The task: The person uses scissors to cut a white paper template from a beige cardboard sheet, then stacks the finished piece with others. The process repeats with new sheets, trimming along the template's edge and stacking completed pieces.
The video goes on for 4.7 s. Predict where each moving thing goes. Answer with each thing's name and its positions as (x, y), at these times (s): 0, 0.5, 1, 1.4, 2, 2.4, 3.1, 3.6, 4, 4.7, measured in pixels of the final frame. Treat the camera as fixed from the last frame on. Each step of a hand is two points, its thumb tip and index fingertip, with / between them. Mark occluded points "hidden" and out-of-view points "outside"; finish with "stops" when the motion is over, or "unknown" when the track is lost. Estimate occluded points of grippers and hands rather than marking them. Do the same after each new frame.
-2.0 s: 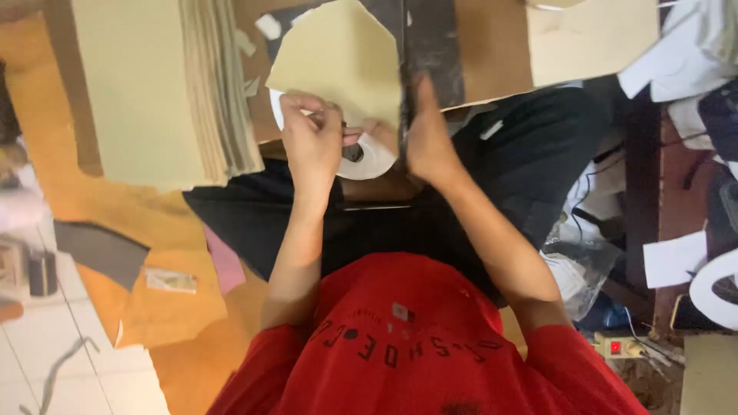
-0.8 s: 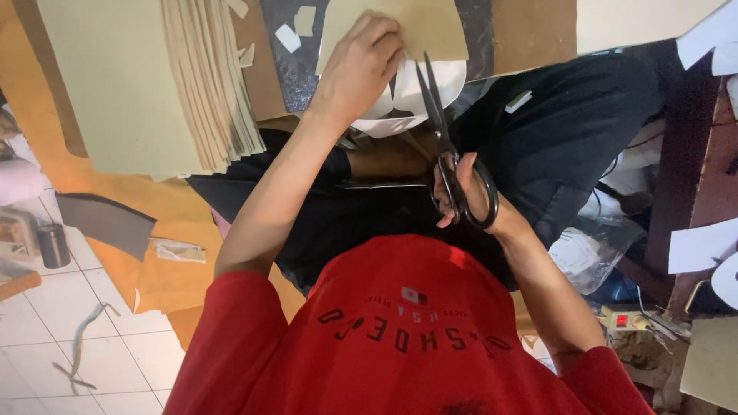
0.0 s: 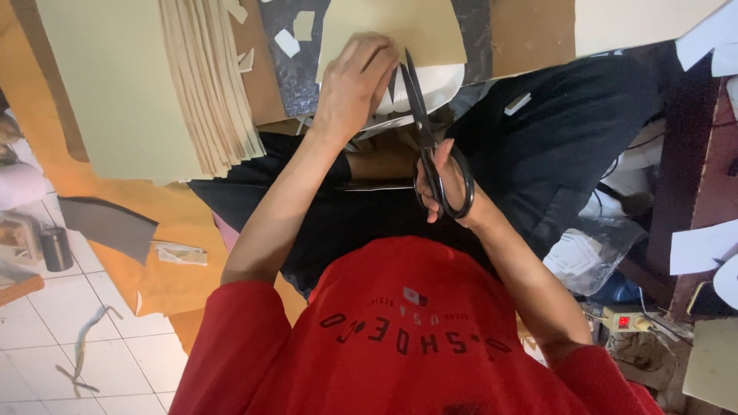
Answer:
large black scissors: (429, 144) (429, 153) (405, 160) (399, 154) (457, 123) (467, 119) (448, 142) (437, 135) (448, 114) (455, 105)
left hand: (392, 59)/(395, 56) (381, 82)/(367, 61) (367, 65)/(364, 62) (367, 73)/(367, 69) (383, 52)/(385, 54) (359, 45)/(371, 54) (387, 38)/(394, 48) (372, 56)/(391, 60) (383, 53)/(388, 67) (387, 59)/(389, 70)
right hand: (446, 144)/(421, 184) (424, 166)/(424, 191) (406, 165)/(408, 204) (384, 164)/(395, 184) (461, 150)/(461, 158) (503, 128)/(466, 155) (486, 142)/(438, 180) (458, 143)/(444, 180) (485, 105)/(451, 156) (472, 94)/(460, 144)

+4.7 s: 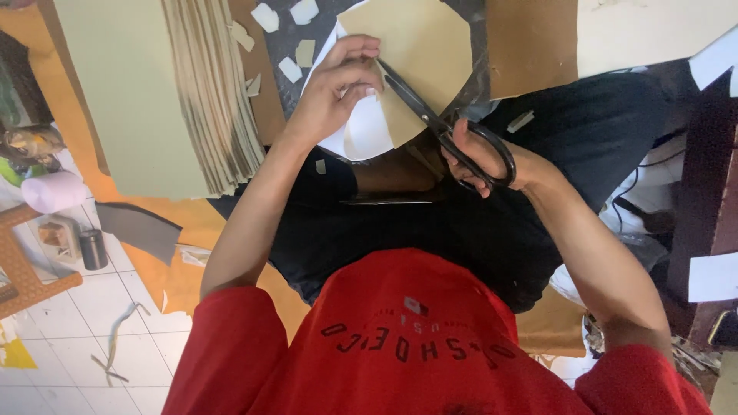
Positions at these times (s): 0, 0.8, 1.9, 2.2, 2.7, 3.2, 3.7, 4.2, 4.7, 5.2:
large black scissors: (444, 130) (518, 15) hidden hidden (532, 24) (532, 24) (532, 24) (518, 4) (570, 32) (494, 137)
beige and white shoe upper piece: (389, 74) (383, 71) (465, 79) outside outside outside outside outside stops
beige and white shoe upper piece: hidden hidden outside outside outside outside outside outside outside (378, 79)
left hand: (378, 86)/(380, 96) (262, 27)/(281, 10) (449, 161)/(400, 48) outside/(517, 5) outside outside outside outside outside (406, 52)/(420, 16)
right hand: (459, 121)/(453, 166) (516, 46)/(549, 18) (566, 83)/outside outside outside outside outside (522, 44)/(554, 32) (551, 70)/(565, 55) (474, 168)/(473, 165)

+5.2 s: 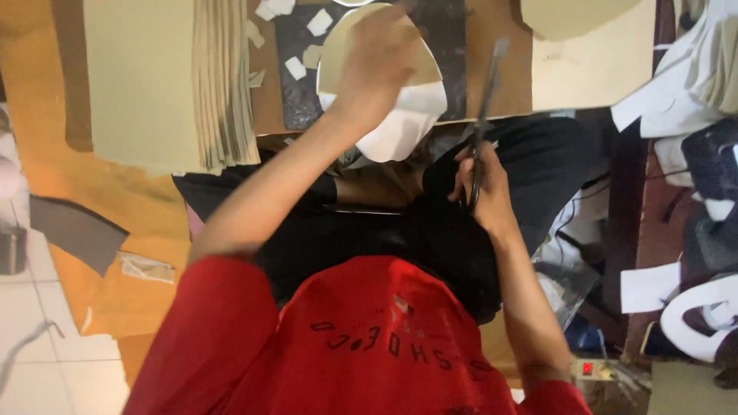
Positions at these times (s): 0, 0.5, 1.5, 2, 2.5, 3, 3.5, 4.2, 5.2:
large black scissors: (480, 136) (424, 159) (416, 148) (410, 160) (384, 156) (388, 159) (464, 135) (415, 147) (399, 176)
beige and white shoe upper piece: (383, 83) (379, 88) (381, 87) (382, 89) (380, 89) (380, 89) (383, 88) (372, 100) (370, 103)
left hand: (410, 63)/(425, 34) (375, 91)/(379, 79) (384, 82)/(376, 84) (364, 97)/(360, 83) (359, 97)/(357, 88) (357, 89)/(355, 90) (348, 82)/(366, 80) (372, 89)/(370, 100) (357, 102)/(363, 109)
right hand: (464, 158)/(459, 163) (435, 150)/(423, 194) (418, 139)/(415, 181) (406, 162)/(413, 201) (376, 154)/(390, 191) (378, 167)/(382, 185) (458, 142)/(455, 167) (403, 172)/(409, 181) (422, 183)/(396, 212)

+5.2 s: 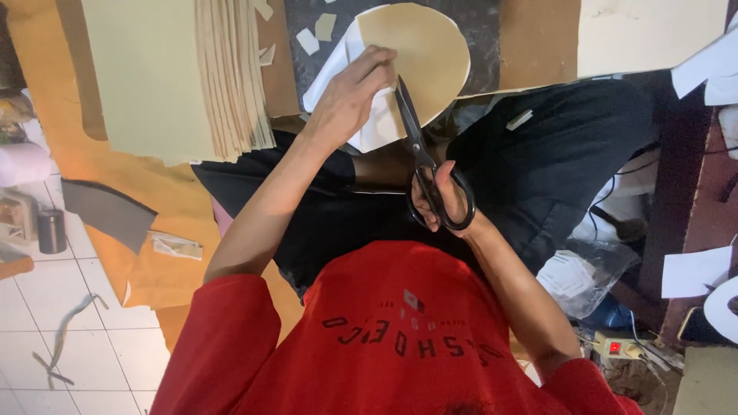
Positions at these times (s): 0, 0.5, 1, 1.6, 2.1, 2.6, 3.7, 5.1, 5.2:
large black scissors: (423, 159) (431, 159) (429, 151) (448, 136) (453, 129) (520, 7) (527, 2) stops
beige and white shoe upper piece: (390, 74) (390, 73) (390, 75) (392, 80) (390, 79) (389, 81) (380, 96) outside outside
left hand: (376, 76)/(383, 83) (380, 65)/(389, 72) (364, 84)/(385, 87) (394, 89)/(393, 56) (361, 65)/(369, 66) outside (276, 66)/(241, 26) outside outside
right hand: (449, 168)/(420, 196) (466, 165)/(425, 200) (458, 154)/(430, 187) (477, 126)/(458, 174) (473, 128)/(468, 164) (517, 33)/(545, 2) (381, 52)/(378, 27) outside outside

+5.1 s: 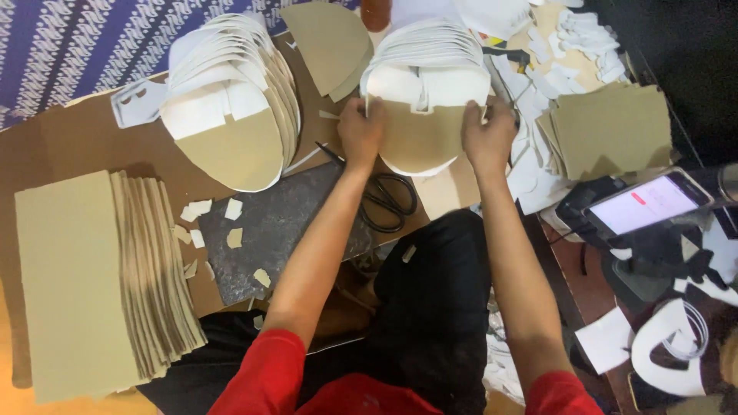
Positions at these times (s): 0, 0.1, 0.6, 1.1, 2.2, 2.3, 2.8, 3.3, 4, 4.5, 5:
large black scissors: (375, 194) (375, 194) (375, 194) (364, 189) (360, 250) (330, 261) (317, 209) (366, 310) (351, 314) (341, 314) (331, 330)
beige and white shoe upper piece: (422, 115) (425, 111) (413, 176) stops
beige and white shoe upper piece: (225, 129) (225, 129) (228, 130) (232, 128) (261, 212) (245, 252) (302, 249) (306, 251) (306, 254) stops
left hand: (376, 102)/(371, 108) (377, 92)/(373, 98) (242, 105)/(229, 109) (243, 113)/(235, 98) (226, 236)/(224, 242) (246, 270)/(245, 276) (294, 281)/(305, 257) (302, 262)/(304, 256) (303, 264)/(303, 260) (305, 268)/(296, 261) (286, 280)/(284, 276)
right hand: (472, 105)/(481, 98) (473, 92)/(494, 79) (423, 137)/(442, 134) (380, 214)/(388, 195) (332, 296)/(342, 263) (304, 305)/(319, 260) (327, 231)/(340, 207) (352, 314)/(351, 313) (364, 316)/(360, 346) (337, 327)/(356, 346) (328, 340)/(344, 362)

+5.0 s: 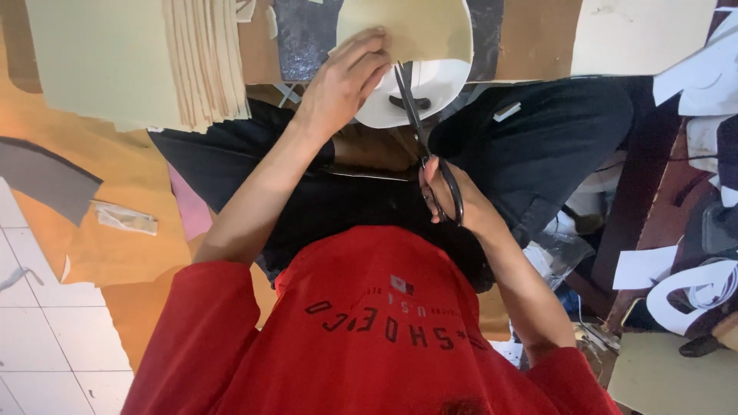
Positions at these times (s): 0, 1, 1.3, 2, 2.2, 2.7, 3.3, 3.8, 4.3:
large black scissors: (424, 150) (430, 144) (516, 94) (439, 97) (451, 140) (440, 144) (456, 126) (476, 103) (485, 94)
beige and white shoe upper piece: (406, 52) (407, 45) (408, 47) (397, 48) (402, 50) (407, 49) (411, 44) (409, 41) (415, 33)
left hand: (390, 66)/(388, 60) (404, 72)/(395, 44) (395, 42)/(405, 39) (402, 34)/(417, 30) (387, 41)/(409, 39) (374, 61)/(404, 59) (381, 60)/(407, 66) (381, 63)/(407, 68) (396, 57)/(403, 62)
right hand: (422, 159)/(422, 189) (425, 165)/(429, 185) (483, 109)/(500, 111) (410, 119)/(433, 117) (452, 150)/(423, 168) (473, 151)/(432, 182) (494, 128)/(456, 169) (501, 103)/(490, 147) (501, 99)/(497, 134)

